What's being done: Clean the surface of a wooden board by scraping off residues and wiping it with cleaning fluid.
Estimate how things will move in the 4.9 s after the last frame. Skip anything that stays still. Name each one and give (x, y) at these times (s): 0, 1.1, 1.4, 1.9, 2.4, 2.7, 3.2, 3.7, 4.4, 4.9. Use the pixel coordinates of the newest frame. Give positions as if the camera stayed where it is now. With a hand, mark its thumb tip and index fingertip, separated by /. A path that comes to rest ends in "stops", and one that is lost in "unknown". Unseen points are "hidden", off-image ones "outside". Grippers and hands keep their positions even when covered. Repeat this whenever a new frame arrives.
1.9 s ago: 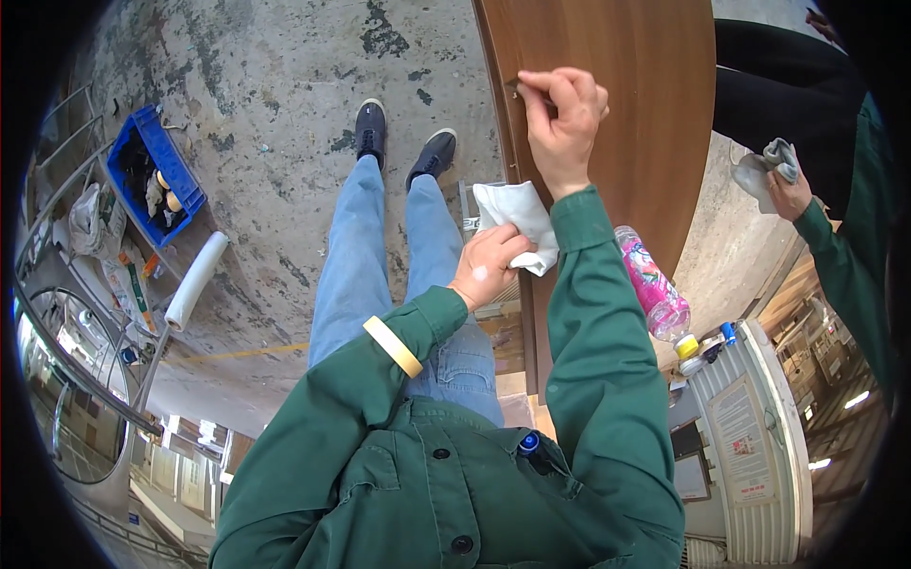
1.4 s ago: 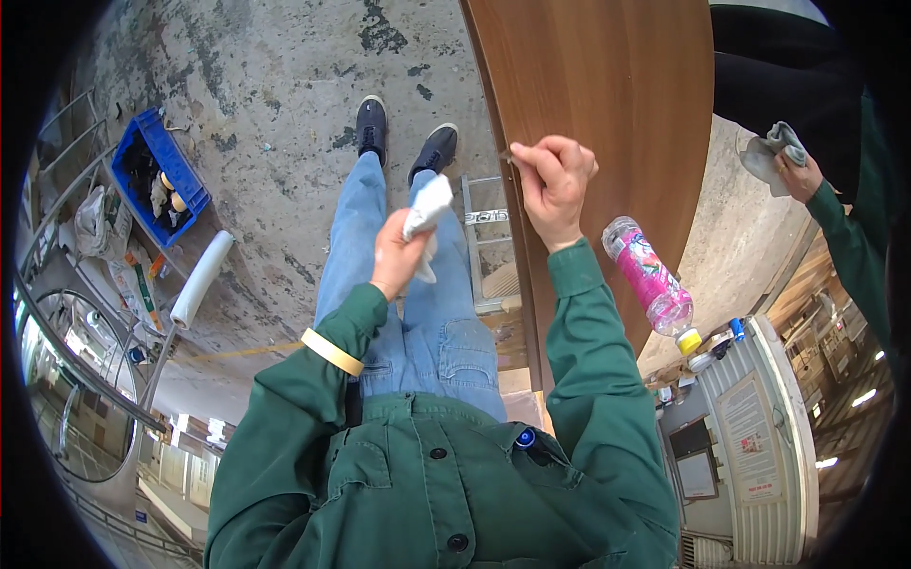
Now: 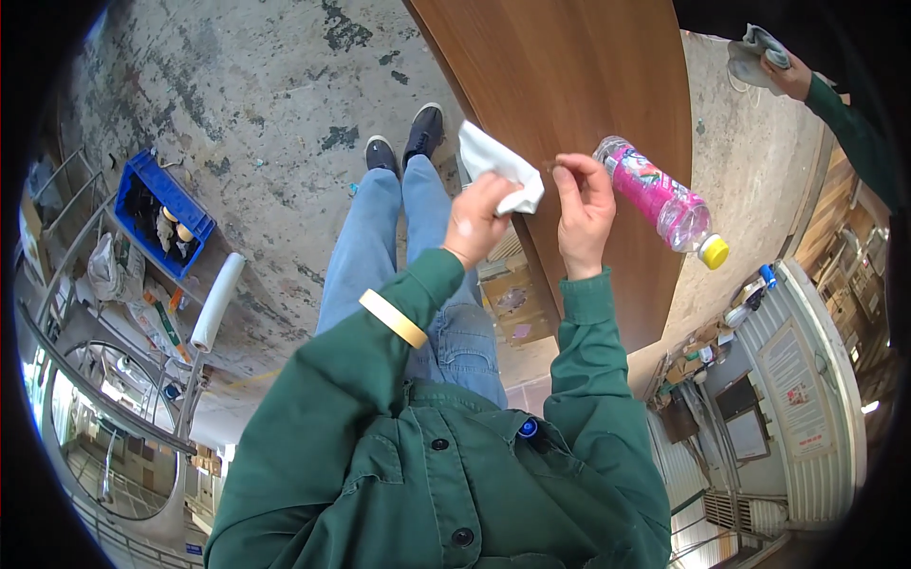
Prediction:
white cloth: (500, 165) (397, 247) (416, 259) (416, 261) (415, 258) (413, 260) (416, 262) (411, 263) (409, 263) (381, 167)
small metal scraper blade: (549, 165) (502, 131) (509, 140) (515, 168) (514, 168) (507, 177) (513, 190) (514, 189) (518, 194) (532, 248)
left hand: (507, 208)/(518, 190) (403, 256)/(399, 245) (422, 266)/(417, 256) (423, 267)/(418, 259) (423, 264)/(419, 257) (421, 263)/(416, 256) (423, 264)/(418, 258) (419, 267)/(414, 260) (417, 266)/(413, 258) (387, 162)/(374, 141)
right hand: (557, 171)/(562, 162) (515, 136)/(512, 132) (519, 144)/(514, 140) (525, 170)/(521, 167) (524, 170)/(520, 166) (518, 175)/(516, 173) (524, 189)/(521, 187) (526, 188)/(522, 188) (530, 193)/(527, 192) (543, 243)/(541, 243)

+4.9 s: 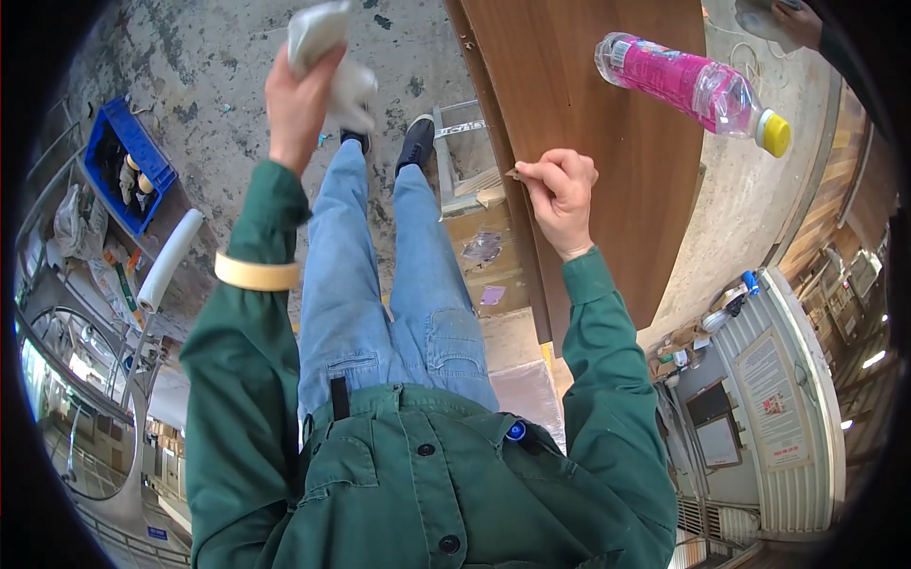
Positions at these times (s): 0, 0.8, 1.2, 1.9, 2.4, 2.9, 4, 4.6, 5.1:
white cloth: (330, 60) (491, 116) (499, 140) (388, 119) (409, 138) (408, 143) (496, 59) (492, 109) (534, 190)
small metal scraper blade: (512, 174) (590, 203) hidden hidden hidden hidden hidden hidden (589, 220)
pink-labeled plastic bottle with yellow cap: (689, 88) (689, 88) (689, 88) (518, 216) (473, 285) (479, 283) (692, 179) (692, 188) (692, 188)
left hand: (338, 51)/(327, 32) (501, 161)/(515, 145) (510, 186)/(512, 165) (358, 126)/(384, 105) (381, 142)/(411, 128) (379, 144)/(408, 132) (465, 117)/(513, 87) (463, 157)/(513, 128) (504, 249)/(547, 225)
right hand: (527, 168)/(523, 166) (596, 210)/(597, 202) (649, 153)/(670, 141) (517, 255)/(521, 188) (485, 282)/(477, 260) (493, 279)/(483, 260) (657, 181)/(701, 157) (639, 205)/(669, 187) (587, 230)/(590, 224)

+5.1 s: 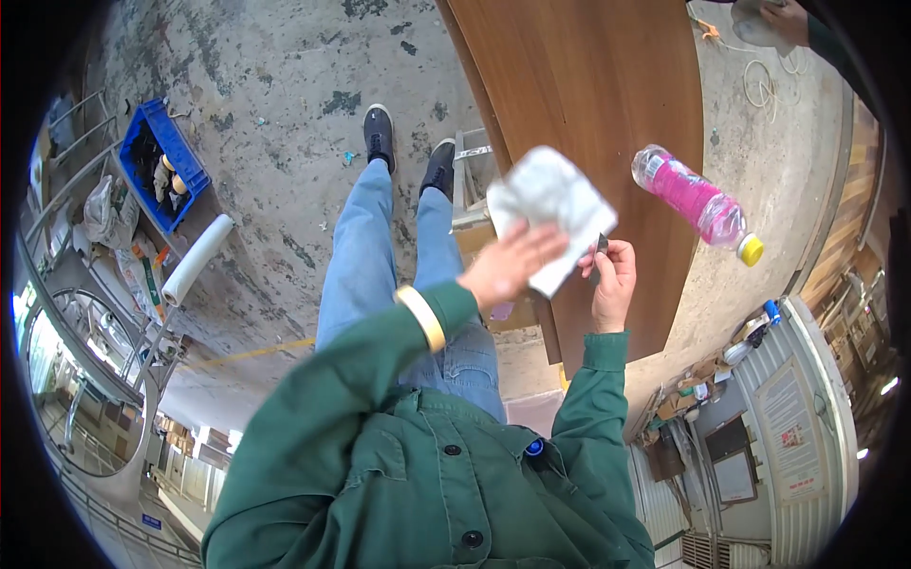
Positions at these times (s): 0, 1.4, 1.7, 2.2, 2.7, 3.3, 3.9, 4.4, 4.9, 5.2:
white cloth: (551, 213) (394, 102) (513, 304) (442, 218) (485, 311) (491, 105) (455, 23) (487, 120) (496, 111) (497, 234)
small metal scraper blade: (602, 243) (620, 229) (616, 224) (611, 221) (614, 259) (632, 277) (635, 279) (622, 280) (593, 98) (510, 77)
left hand: (520, 269)/(563, 246) (476, 80)/(487, 54) (506, 333)/(512, 326) (507, 215)/(535, 174) (522, 326)/(548, 298) (497, 155)/(527, 123) (471, 65)/(491, 22) (490, 177)/(524, 140) (497, 178)/(533, 136) (484, 285)/(512, 257)
right hand: (600, 253)/(603, 247) (613, 239)/(618, 231) (611, 234)/(614, 227) (607, 227)/(609, 220) (612, 266)/(612, 256) (627, 283)/(629, 276) (631, 286)/(632, 282) (620, 289)/(619, 285) (604, 111)/(599, 100) (527, 81)/(518, 72)

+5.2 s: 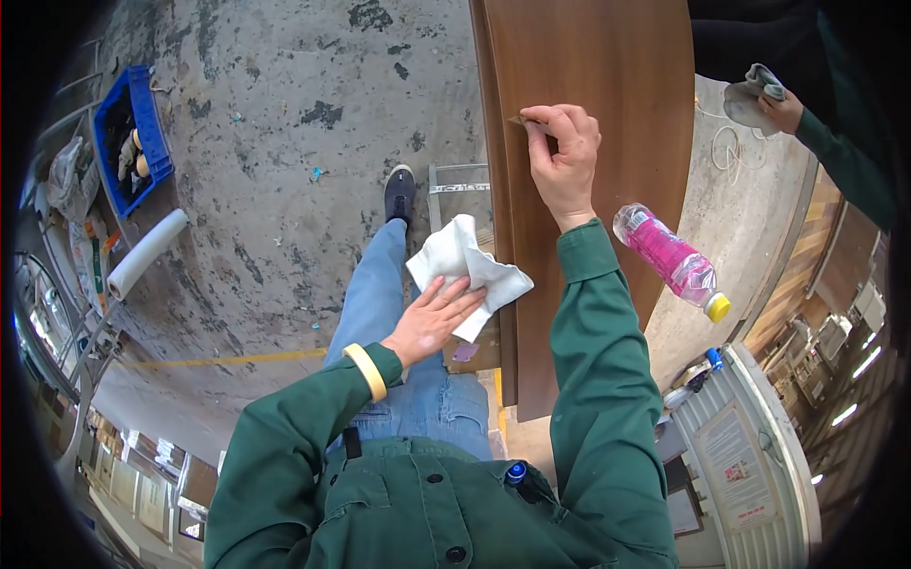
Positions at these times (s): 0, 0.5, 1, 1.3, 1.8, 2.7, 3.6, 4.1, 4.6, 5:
white cloth: (467, 273) (466, 274) (465, 270) (466, 279) (463, 282) (502, 115) (505, 270) (489, 222) (507, 360) (496, 369)
small metal scraper blade: (517, 119) (505, 141) (502, 164) (513, 163) (513, 191) (552, 281) (581, 310) (584, 280) (521, 250) (511, 329)
left hand: (448, 324)/(481, 298) (447, 323)/(480, 297) (448, 320)/(479, 295) (449, 328)/(479, 301) (445, 331)/(477, 304) (510, 142)/(541, 110) (495, 323)/(527, 300) (493, 255)/(530, 229) (491, 394)/(520, 381) (485, 405)/(510, 388)
right hand: (532, 126)/(527, 116) (521, 144)/(516, 139) (519, 165)/(513, 160) (528, 171)/(522, 167) (527, 195)/(522, 189) (561, 287)/(563, 285) (584, 314)/(589, 313) (589, 285)/(590, 280) (531, 249)/(527, 250) (523, 328)/(518, 328)

